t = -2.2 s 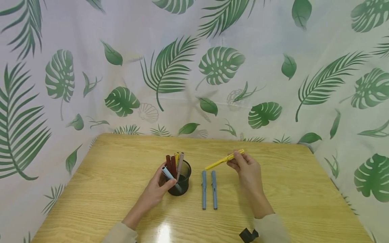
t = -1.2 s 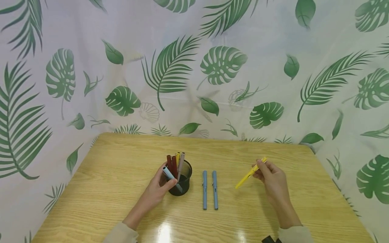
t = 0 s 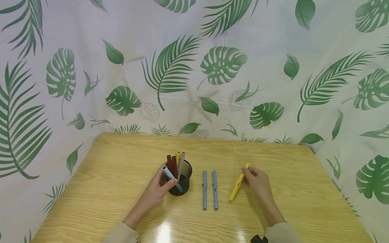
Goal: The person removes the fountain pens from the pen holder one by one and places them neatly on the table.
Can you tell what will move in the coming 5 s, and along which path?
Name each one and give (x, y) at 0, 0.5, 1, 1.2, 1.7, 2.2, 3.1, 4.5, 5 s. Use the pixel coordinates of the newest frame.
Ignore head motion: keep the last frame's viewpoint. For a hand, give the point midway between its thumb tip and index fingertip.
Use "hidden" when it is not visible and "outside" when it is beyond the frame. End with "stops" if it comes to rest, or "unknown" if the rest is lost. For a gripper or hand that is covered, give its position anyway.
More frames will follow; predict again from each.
yellow fountain pen: (239, 182) (233, 185) (228, 191) (228, 190) (225, 191) (224, 192) (222, 187) stops
right hand: (244, 165) (237, 168) (230, 173) (229, 173) (228, 172) (227, 172) (227, 165) (191, 153) (186, 155)

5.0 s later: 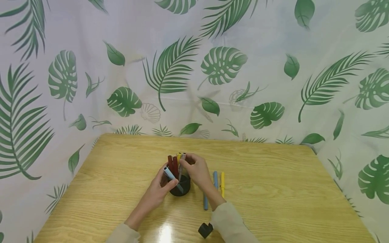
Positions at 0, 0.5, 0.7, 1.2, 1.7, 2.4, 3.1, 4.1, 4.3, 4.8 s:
grey fountain pen: (181, 168) (184, 169) (187, 168) (195, 164) (201, 164) (222, 162) (248, 168) (252, 175) (251, 176) (243, 182)
right hand: (187, 156) (191, 157) (196, 157) (206, 156) (213, 155) (232, 150) (256, 151) (255, 157) (253, 159) (245, 163)

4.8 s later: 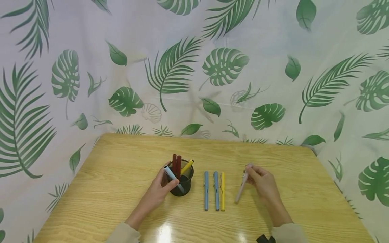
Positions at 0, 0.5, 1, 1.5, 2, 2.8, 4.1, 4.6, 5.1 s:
grey fountain pen: (243, 183) (238, 187) (235, 190) (233, 192) stops
right hand: (246, 164) (243, 166) (238, 168) (235, 169) (235, 171) (235, 172) (213, 162) (200, 161) (194, 160)

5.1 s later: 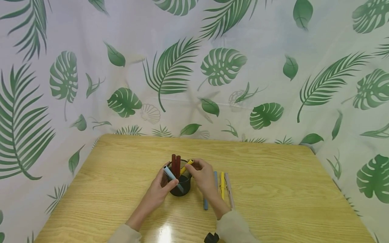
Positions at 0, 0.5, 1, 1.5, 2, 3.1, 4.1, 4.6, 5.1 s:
yellow fountain pen: (185, 167) (185, 169) (195, 164) (215, 160) (244, 160) (263, 173) (251, 184) (245, 187) (239, 189)
right hand: (193, 160) (194, 158) (208, 154) (229, 149) (254, 147) (267, 159) (255, 167) (248, 167) (240, 167)

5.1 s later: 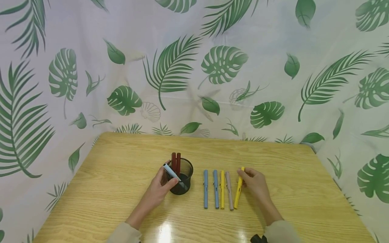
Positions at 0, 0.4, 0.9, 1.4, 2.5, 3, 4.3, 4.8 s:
right hand: (240, 166) (237, 167) (237, 169) (238, 169) (235, 166) (223, 161) (188, 152) (184, 154)

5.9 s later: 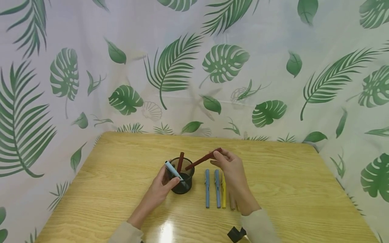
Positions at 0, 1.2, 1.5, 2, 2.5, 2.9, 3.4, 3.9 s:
dark red fountain pen: (204, 159) (267, 169) (276, 174) (276, 178) (267, 181) (259, 183) (251, 186) (247, 189)
right hand: (219, 149) (275, 155) (282, 157) (280, 161) (270, 162) (263, 163) (253, 166) (248, 168)

